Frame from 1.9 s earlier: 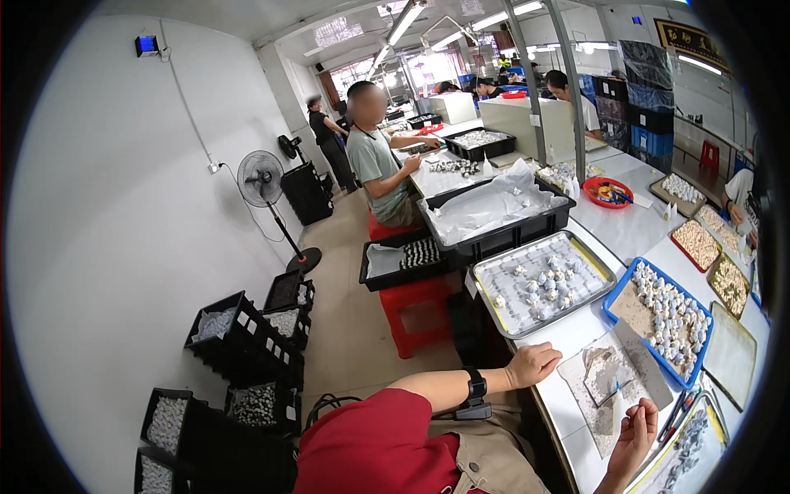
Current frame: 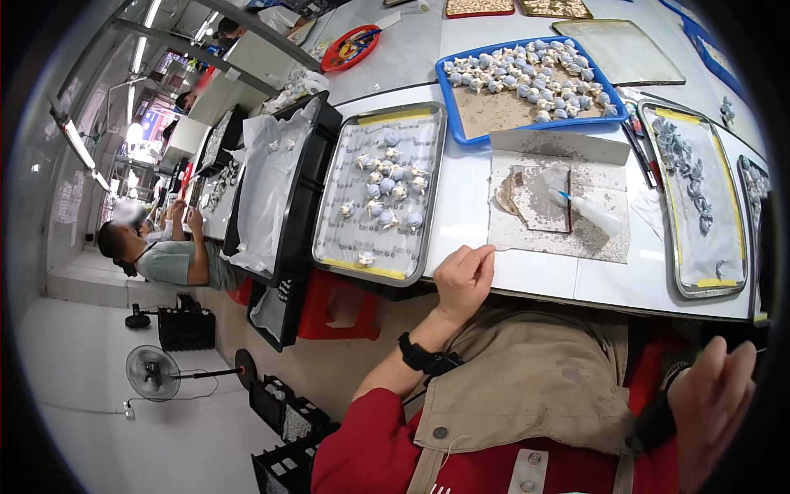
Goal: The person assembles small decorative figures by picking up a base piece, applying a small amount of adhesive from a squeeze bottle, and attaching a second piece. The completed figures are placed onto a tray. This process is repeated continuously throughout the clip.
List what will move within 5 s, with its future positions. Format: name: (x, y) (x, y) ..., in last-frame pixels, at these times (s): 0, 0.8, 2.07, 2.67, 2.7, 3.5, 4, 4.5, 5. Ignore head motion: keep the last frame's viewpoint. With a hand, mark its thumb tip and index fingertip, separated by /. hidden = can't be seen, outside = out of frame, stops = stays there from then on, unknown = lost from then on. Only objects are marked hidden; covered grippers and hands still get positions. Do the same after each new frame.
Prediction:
white squeeze glue bottle with blue nozzle: (595, 215) (595, 215) (595, 215) (595, 215) (595, 215) (595, 215) (595, 215) (598, 220) (620, 222)
small blue and cream figurine head: hidden hidden hidden hidden hidden hidden hidden (494, 149) (547, 255)
left hand: (490, 257)/(492, 250) (570, 119)/(554, 96) (632, 275)/(627, 266) (672, 248)/(672, 236) (675, 247)/(674, 234) (522, 168)/(526, 157) (485, 121)/(486, 108) (505, 159)/(495, 139) (551, 263)/(556, 242)

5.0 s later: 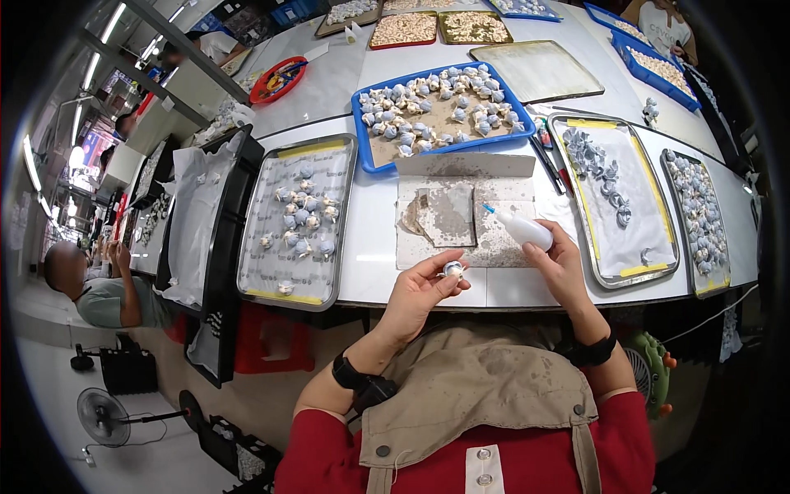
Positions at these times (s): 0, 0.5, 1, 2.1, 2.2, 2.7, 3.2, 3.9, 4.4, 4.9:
white squeeze glue bottle with blue nozzle: (525, 230) (549, 242) (533, 231) (533, 229) (534, 226) (495, 217) stops
small blue and cream figurine head: (453, 270) (478, 234) (473, 237) (470, 236) (466, 235) (479, 237) (498, 244) (493, 249) (494, 240) (492, 236)
small blue-grey figurine hair piece: hidden hidden hidden hidden hidden hidden (626, 221) (497, 246) (495, 238) (492, 234)
left hand: (457, 277)/(461, 257) (482, 249)/(482, 222) (478, 253)/(477, 226) (473, 243)/(473, 226) (467, 239)/(470, 226) (477, 241)/(485, 226) (497, 255)/(503, 235) (487, 242)/(501, 234) (487, 239)/(499, 226) (492, 245)/(499, 224)
right hand: (526, 245)/(529, 227) (550, 247)/(560, 237) (529, 242)/(548, 225) (526, 238)/(545, 226) (531, 231)/(549, 221) (571, 213)/(585, 203) (623, 228)/(630, 213) (494, 263)/(506, 242) (500, 254)/(506, 235) (505, 251)/(508, 238)

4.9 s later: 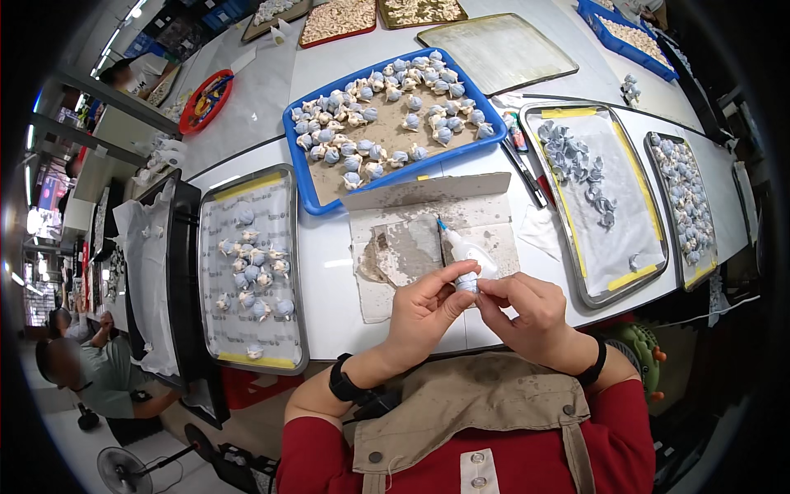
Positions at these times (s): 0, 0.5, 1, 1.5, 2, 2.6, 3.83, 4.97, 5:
white squeeze glue bottle with blue nozzle: (468, 251) (468, 251) (468, 251) (468, 251) (468, 251) (474, 246) (539, 281) (526, 285) (526, 285)
small blue and cream figurine head: (467, 283) (473, 300) (478, 316) (462, 301) (345, 232) hidden hidden hidden hidden
small blue-grey figurine hair piece: (467, 280) (473, 300) (478, 317) (462, 302) (344, 231) hidden hidden hidden hidden
left hand: (468, 295)/(473, 264) (474, 319)/(481, 281) (478, 334)/(489, 302) (469, 323)/(475, 285) (358, 238)/(347, 220) (349, 153)/(348, 140) (457, 297)/(452, 265) (450, 297)/(450, 271) (450, 297)/(450, 271)
right hand: (483, 297)/(486, 286) (479, 319)/(466, 261) (480, 331)/(462, 290) (477, 311)/(449, 269) (492, 276)/(481, 243) (480, 266)/(487, 229) (530, 288)/(543, 267) (512, 293)/(529, 275) (512, 292)/(528, 275)

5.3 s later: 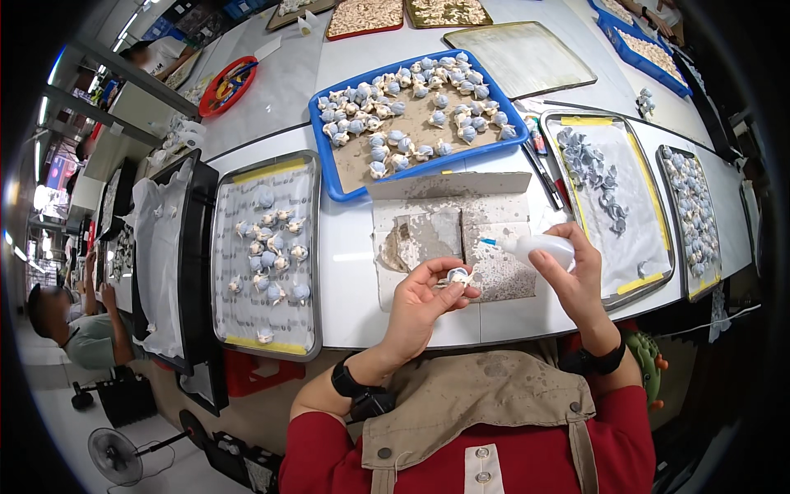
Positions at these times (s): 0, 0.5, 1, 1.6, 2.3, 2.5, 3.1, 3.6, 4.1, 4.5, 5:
white squeeze glue bottle with blue nozzle: (541, 249) (503, 244) (503, 244) (503, 244) (503, 244) (503, 244) (503, 244) (503, 244) (503, 244) (508, 243) (551, 272)
small blue and cream figurine head: (458, 278) (480, 291) (494, 277) (485, 282) (500, 297) (502, 307) (495, 313) (476, 307) hidden hidden hidden
small blue-grey figurine hair piece: hidden hidden (564, 267) (487, 279) (500, 297) (502, 307) (495, 314) (476, 308) hidden hidden hidden
small blue and cream figurine head: hidden hidden hidden hidden hidden hidden hidden hidden hidden (376, 184) (466, 274)
left hand: (460, 283)/(462, 262) (474, 294)/(484, 275) (498, 301)/(497, 260) (485, 296)/(488, 260) (501, 315)/(507, 281) (501, 323)/(509, 290) (495, 328)/(506, 301) (470, 316)/(477, 285) (362, 166)/(347, 163) (388, 193)/(380, 175) (473, 284)/(469, 257)
right hand: (533, 257)/(545, 243) (617, 261)/(623, 243) (575, 266)/(565, 258) (500, 293)/(505, 280) (505, 310)/(494, 259) (504, 320)/(490, 277) (495, 327)/(486, 285) (490, 314)/(480, 273) (531, 253)/(534, 233) (505, 262)/(513, 234) (541, 284)/(557, 259)

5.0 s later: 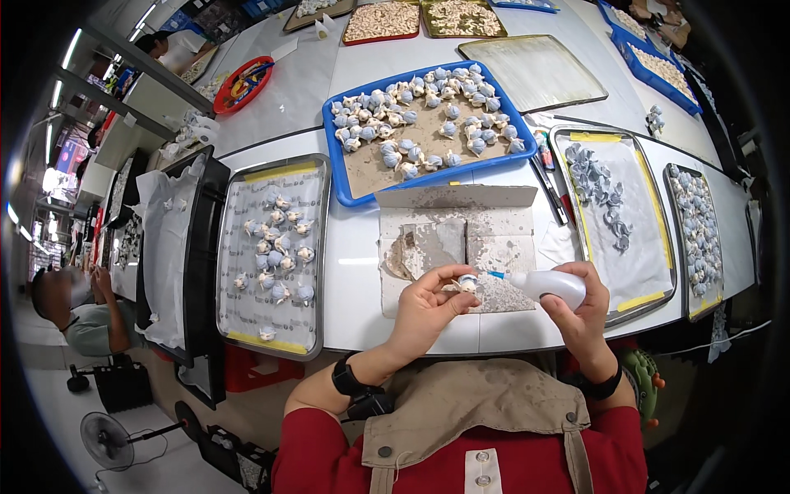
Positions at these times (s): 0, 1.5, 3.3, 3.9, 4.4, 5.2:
white squeeze glue bottle with blue nozzle: (549, 287) (517, 257) (509, 239) stops
small blue and cream figurine head: (467, 284) (452, 286) (490, 290) stops
small blue-grey figurine hair piece: hidden hidden (608, 233) (496, 289) (490, 293) (488, 290)
left hand: (472, 295)/(470, 268) (449, 292)/(449, 272) (490, 303)/(492, 276) (491, 310)/(493, 272) (493, 317)/(490, 276) (490, 308)/(491, 272)
right hand: (540, 298)/(557, 274) (517, 259)/(526, 253) (611, 240)/(614, 228) (507, 304)/(509, 288) (503, 307)/(505, 289) (500, 305)/(505, 297)

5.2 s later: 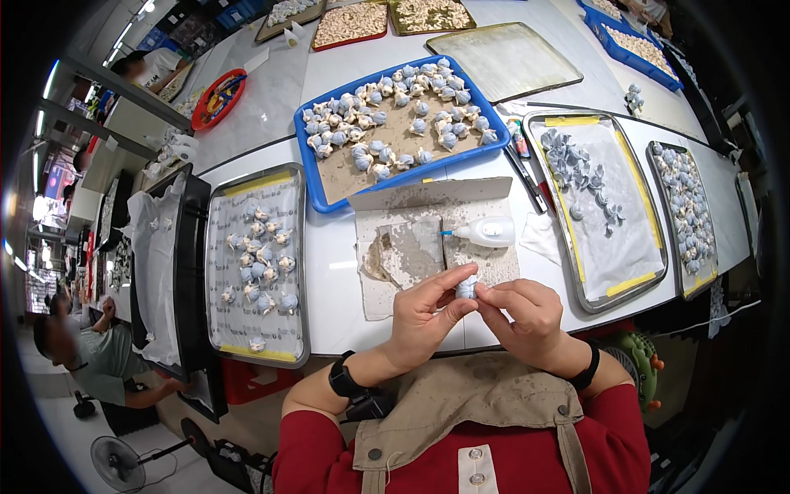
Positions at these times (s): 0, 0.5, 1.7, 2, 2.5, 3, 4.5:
white squeeze glue bottle with blue nozzle: (486, 231) (486, 231) (486, 231) (486, 231) (486, 231) (486, 231) (526, 291)
small blue and cream figurine head: (467, 289) (474, 302) (461, 304) (457, 302) hidden hidden hidden
small blue-grey figurine hair piece: (467, 287) (474, 304) (461, 305) (457, 304) hidden hidden hidden
small blue and cream figurine head: hidden hidden hidden hidden hidden (341, 142) (449, 286)
left hand: (470, 304)/(469, 267) (471, 320)/(480, 283) (468, 323)/(469, 291) (467, 319)/(467, 290) (286, 214)/(278, 205) (343, 153)/(340, 139) (455, 301)/(450, 272)
right hand: (480, 301)/(484, 292) (482, 312)/(477, 250) (474, 308)/(451, 273) (468, 303)/(447, 268) (494, 276)/(483, 257) (517, 238)/(513, 224) (517, 300)/(535, 280)

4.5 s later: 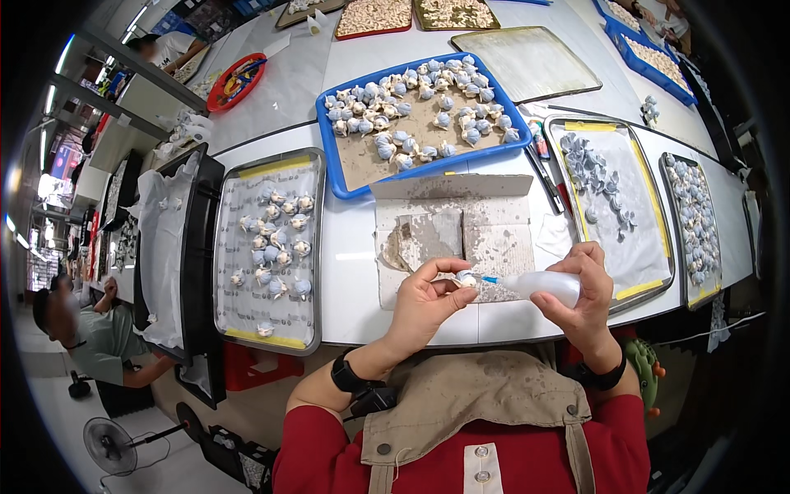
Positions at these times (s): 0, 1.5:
white squeeze glue bottle with blue nozzle: (544, 287) (541, 262)
left hand: (472, 294)/(468, 265) (456, 281)/(456, 261)
right hand: (534, 296)/(552, 277) (535, 268)/(551, 253)

